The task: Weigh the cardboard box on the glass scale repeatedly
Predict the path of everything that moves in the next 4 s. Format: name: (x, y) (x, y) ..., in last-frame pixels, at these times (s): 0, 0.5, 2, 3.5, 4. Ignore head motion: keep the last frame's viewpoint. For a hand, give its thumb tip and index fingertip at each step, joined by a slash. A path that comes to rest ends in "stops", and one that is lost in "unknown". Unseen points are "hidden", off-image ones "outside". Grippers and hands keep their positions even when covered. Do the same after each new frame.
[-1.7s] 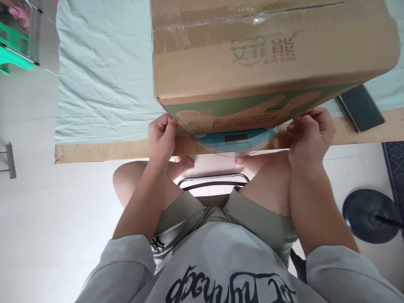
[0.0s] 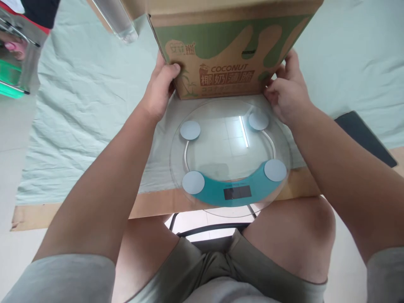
brown and green cardboard box: (229, 44) (238, 24) (238, 24) hidden hidden
left hand: (185, 73)/(175, 58) (152, 155)/(121, 175) (171, 142)/(138, 158) unknown
right hand: (269, 92)/(277, 50) (324, 133)/(340, 146) (321, 117)/(340, 128) (324, 219)/(403, 138) (318, 229)/(354, 169)

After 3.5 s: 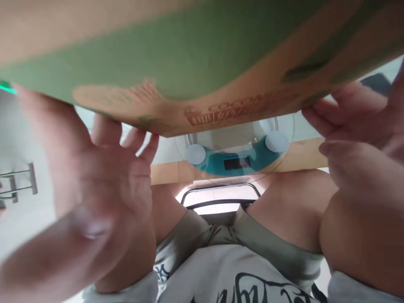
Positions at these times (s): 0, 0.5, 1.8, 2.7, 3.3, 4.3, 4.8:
brown and green cardboard box: hidden hidden (261, 71) outside (221, 11) outside outside
right hand: (309, 151)/(374, 18) (310, 176)/(344, 99) (307, 144)/(316, 121) (301, 27)/outside (275, 53)/(270, 13) (309, 73)/(312, 64) (309, 62)/(296, 65)

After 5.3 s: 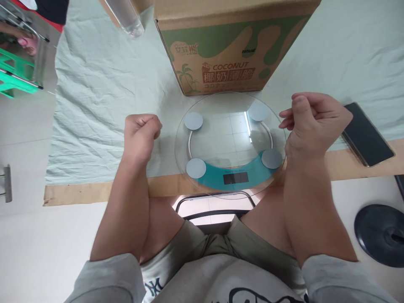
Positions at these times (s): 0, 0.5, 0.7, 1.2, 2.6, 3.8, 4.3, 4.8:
brown and green cardboard box: (230, 44) (230, 39) (231, 41) (248, 13) (258, 119) (244, 28) (228, 44) (231, 25)
left hand: (161, 125)/(145, 140) (185, 85)/(162, 39) (189, 77)/(174, 37) (178, 65)/outside (140, 194)/(156, 170) (149, 40)/(154, 19) unknown
right hand: (295, 95)/(288, 99) (267, 92)/(289, 44) (266, 99)/(284, 37) (291, 108)/outside (298, 179)/(308, 161) (297, 108)/(317, 67) (263, 77)/(270, 51) (275, 89)/(282, 57)

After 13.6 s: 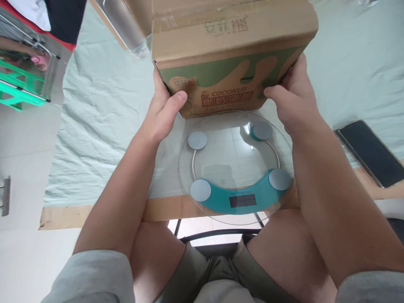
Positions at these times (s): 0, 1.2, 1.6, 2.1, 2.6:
right hand: (263, 95)/(274, 52) (299, 106)/(315, 128) (290, 105)/(309, 127) (282, 108)/(294, 123) (264, 107)/(283, 52)

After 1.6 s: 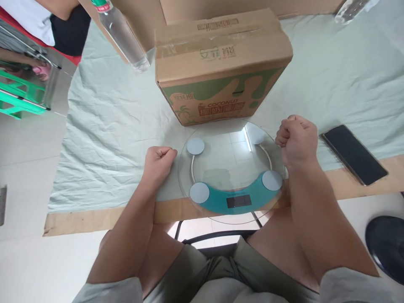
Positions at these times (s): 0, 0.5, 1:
left hand: (175, 155)/(161, 165) (176, 151)/(161, 162) (188, 121)/(174, 97)
right hand: (277, 115)/(296, 134) (271, 116)/(283, 129) (255, 116)/(268, 70)

